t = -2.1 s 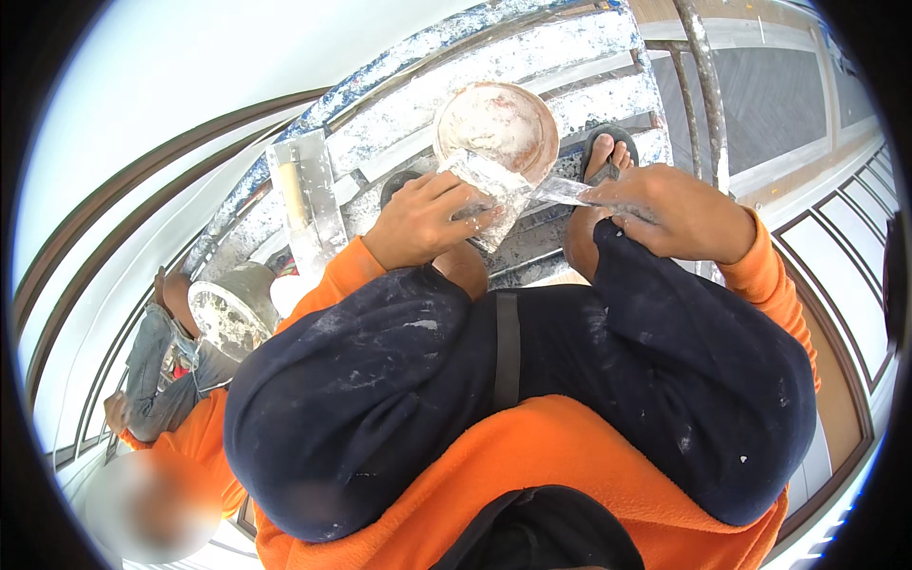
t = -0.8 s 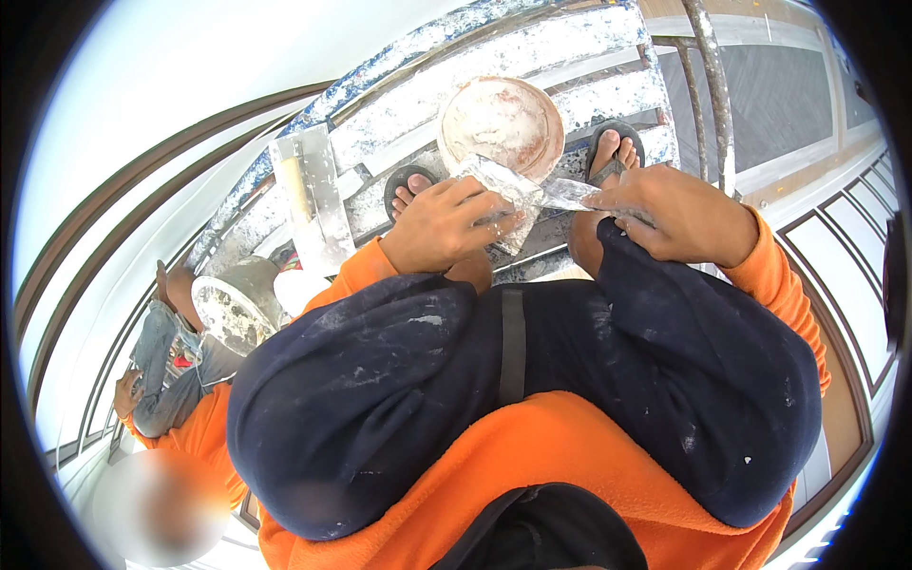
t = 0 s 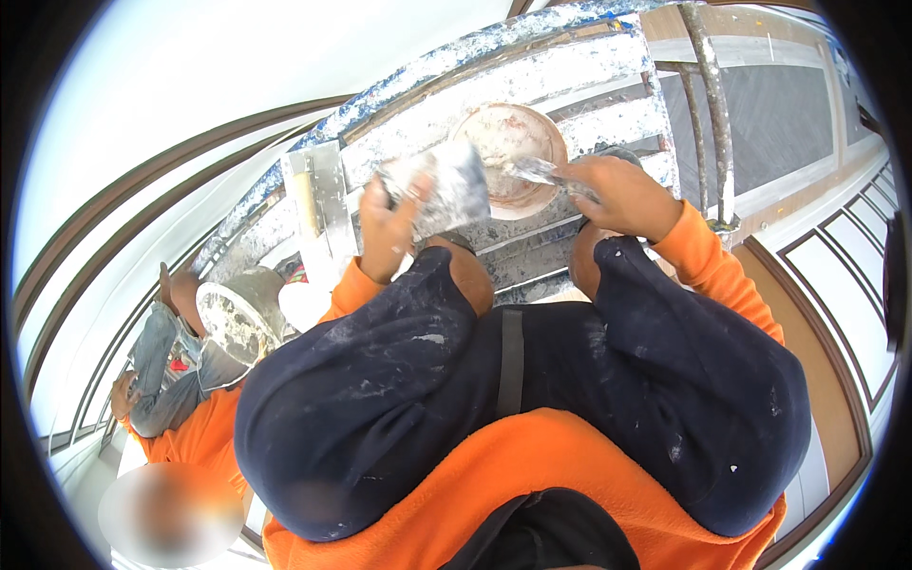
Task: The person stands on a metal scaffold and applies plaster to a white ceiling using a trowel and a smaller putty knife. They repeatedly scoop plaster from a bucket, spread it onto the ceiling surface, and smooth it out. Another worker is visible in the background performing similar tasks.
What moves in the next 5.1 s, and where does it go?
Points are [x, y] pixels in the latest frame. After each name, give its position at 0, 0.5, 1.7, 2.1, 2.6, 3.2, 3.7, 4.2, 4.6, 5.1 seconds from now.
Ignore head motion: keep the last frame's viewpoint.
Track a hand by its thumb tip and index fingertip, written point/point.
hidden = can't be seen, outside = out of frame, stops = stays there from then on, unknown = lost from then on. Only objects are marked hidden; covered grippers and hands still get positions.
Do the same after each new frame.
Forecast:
wide rectangular metal scraper: [439, 190] [427, 176] [448, 177] [436, 183] [367, 65] hidden hidden hidden hidden hidden
narrow putty knife with handle: [556, 177] [563, 212] [609, 188] hidden hidden hidden hidden hidden hidden hidden
left hand: [424, 182]/[421, 158] [403, 167]/[422, 150] [416, 174]/[434, 156] [410, 177]/[429, 149] [331, 73]/[331, 63] unknown
right hand: [578, 197]/[559, 170] [587, 223]/[566, 202] [616, 187]/[619, 197] [583, 191]/[582, 172] [518, 98]/[491, 31] unknown

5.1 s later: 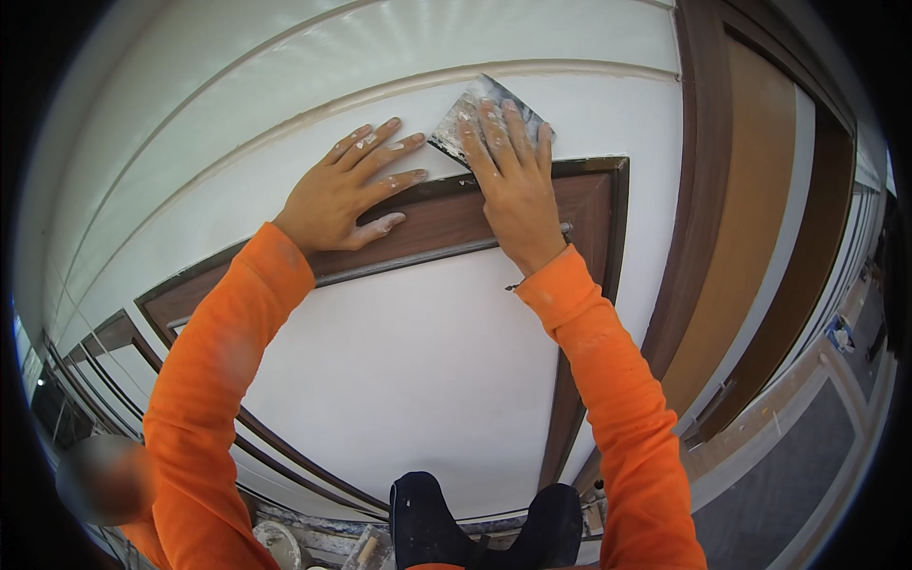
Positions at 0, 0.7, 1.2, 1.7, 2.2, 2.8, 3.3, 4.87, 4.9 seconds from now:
wide rectangular metal scraper: [489, 125] [504, 125] [543, 126] [530, 117] [516, 116] [539, 117] [589, 123] [563, 117] [565, 116]
right hand: [489, 167]/[466, 123] [511, 172]/[483, 120] [541, 171]/[522, 122] [535, 158]/[512, 111] [524, 160]/[496, 110] [546, 163]/[520, 109] [588, 168]/[573, 110] [579, 160]/[550, 109] [578, 160]/[547, 108]

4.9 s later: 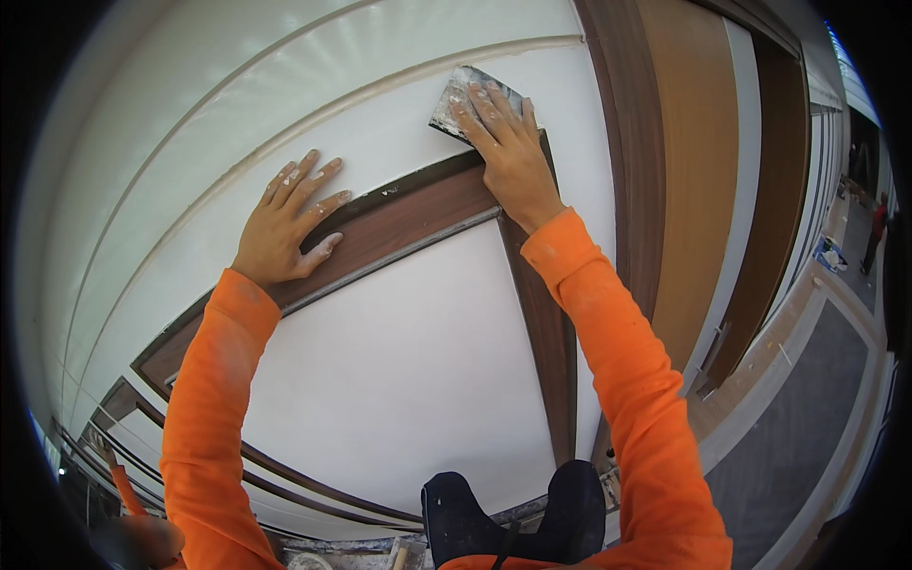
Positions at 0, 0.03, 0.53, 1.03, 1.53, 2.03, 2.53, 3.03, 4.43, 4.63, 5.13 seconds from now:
wide rectangular metal scraper: [477, 107] [479, 106] [543, 96] [552, 89] [552, 82] [550, 79] [541, 79] [564, 84] [617, 260] [597, 362] [587, 422]
right hand: [504, 144]/[461, 103] [503, 143]/[458, 103] [549, 137]/[528, 88] [558, 125]/[542, 76] [558, 117]/[544, 68] [559, 116]/[543, 65] [547, 117]/[531, 67] [565, 121]/[558, 70] [615, 288]/[623, 252] [597, 381]/[607, 356] [598, 432]/[599, 415]

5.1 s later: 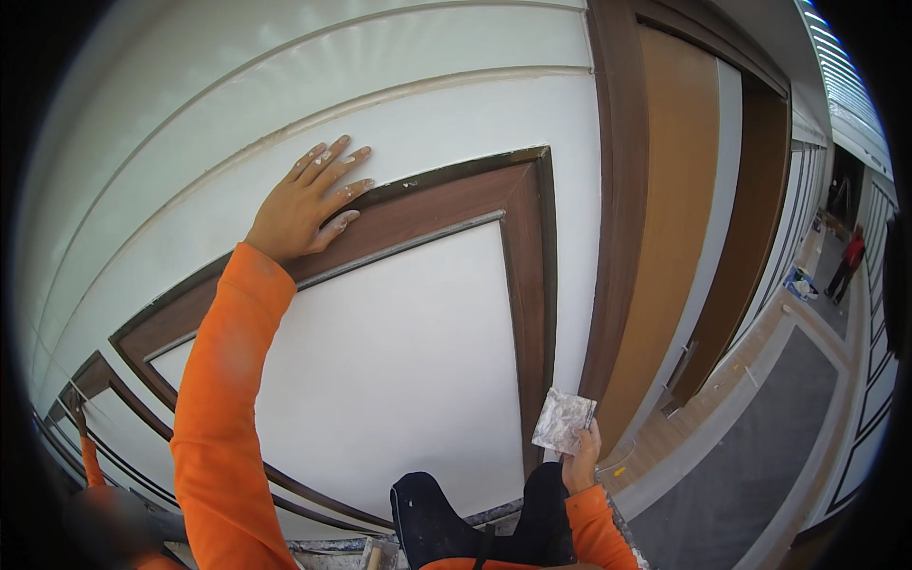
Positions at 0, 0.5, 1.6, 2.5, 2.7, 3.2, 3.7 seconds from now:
wide rectangular metal scraper: [564, 422] [546, 395] [514, 550] [539, 537] [538, 538] [545, 526] [523, 544]
left hand: [350, 213]/[369, 183] [350, 209]/[367, 187] outside outside/[454, 569] outside outside/[454, 569] outside
right hand: [575, 431]/[576, 415] [557, 402]/[558, 382] [512, 547]/[518, 533] [538, 521]/[522, 544] [538, 521]/[522, 542] [539, 515]/[550, 515] [532, 545]/[532, 537]

